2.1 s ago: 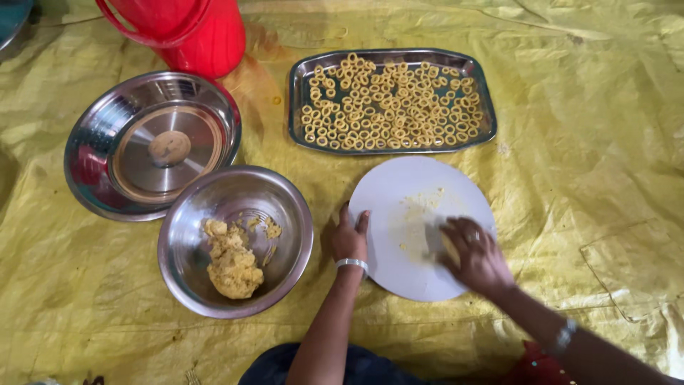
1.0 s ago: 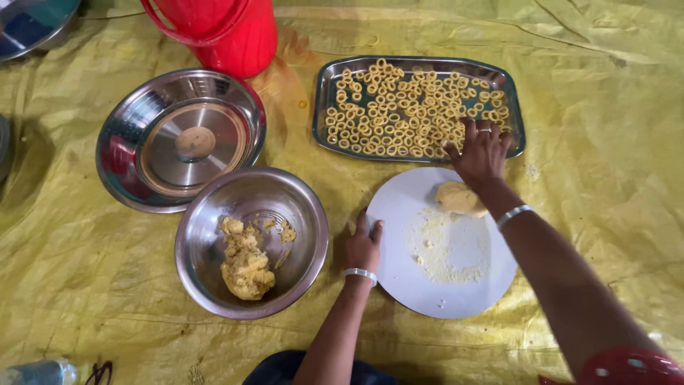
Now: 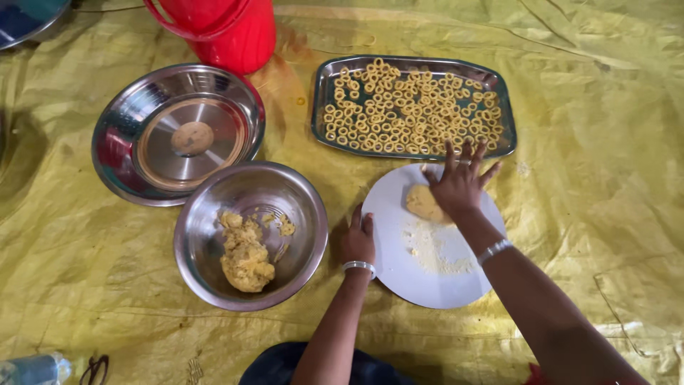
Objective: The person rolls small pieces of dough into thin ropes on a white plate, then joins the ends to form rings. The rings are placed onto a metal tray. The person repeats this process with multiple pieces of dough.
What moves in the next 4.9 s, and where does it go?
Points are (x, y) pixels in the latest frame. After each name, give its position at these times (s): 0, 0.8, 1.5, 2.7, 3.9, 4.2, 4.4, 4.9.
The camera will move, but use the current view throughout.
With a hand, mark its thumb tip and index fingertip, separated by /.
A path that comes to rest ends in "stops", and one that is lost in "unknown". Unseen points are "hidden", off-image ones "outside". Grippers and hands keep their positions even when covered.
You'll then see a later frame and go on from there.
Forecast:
small lump of yellow dough: (427, 203) (432, 256) (456, 267) (492, 239) (410, 196) (433, 247) (415, 243) (408, 211)
right hand: (423, 166)/(449, 136) (414, 271)/(414, 240) (441, 289)/(439, 260) (489, 253)/(516, 223) (397, 202)/(414, 180) (434, 285)/(443, 250) (402, 263)/(402, 225) (393, 228)/(408, 195)

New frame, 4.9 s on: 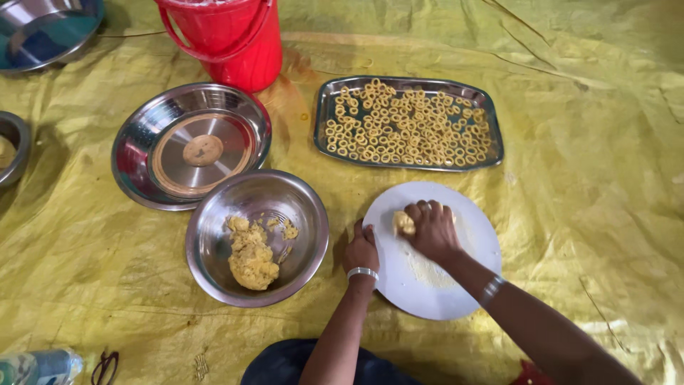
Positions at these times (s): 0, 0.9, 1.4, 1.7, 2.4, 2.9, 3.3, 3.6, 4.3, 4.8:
small lump of yellow dough: (409, 222) (418, 212) (420, 250) (428, 223) (472, 266) (430, 219) (440, 244) (429, 257) (431, 244) (417, 244)
right hand: (396, 238)/(409, 208) (395, 211)/(410, 202) (424, 278)/(412, 241) (388, 227)/(398, 215) (458, 279)/(473, 246) (412, 200)/(421, 199) (436, 283)/(437, 246) (413, 275)/(422, 240) (409, 292)/(414, 242) (399, 258)/(407, 239)

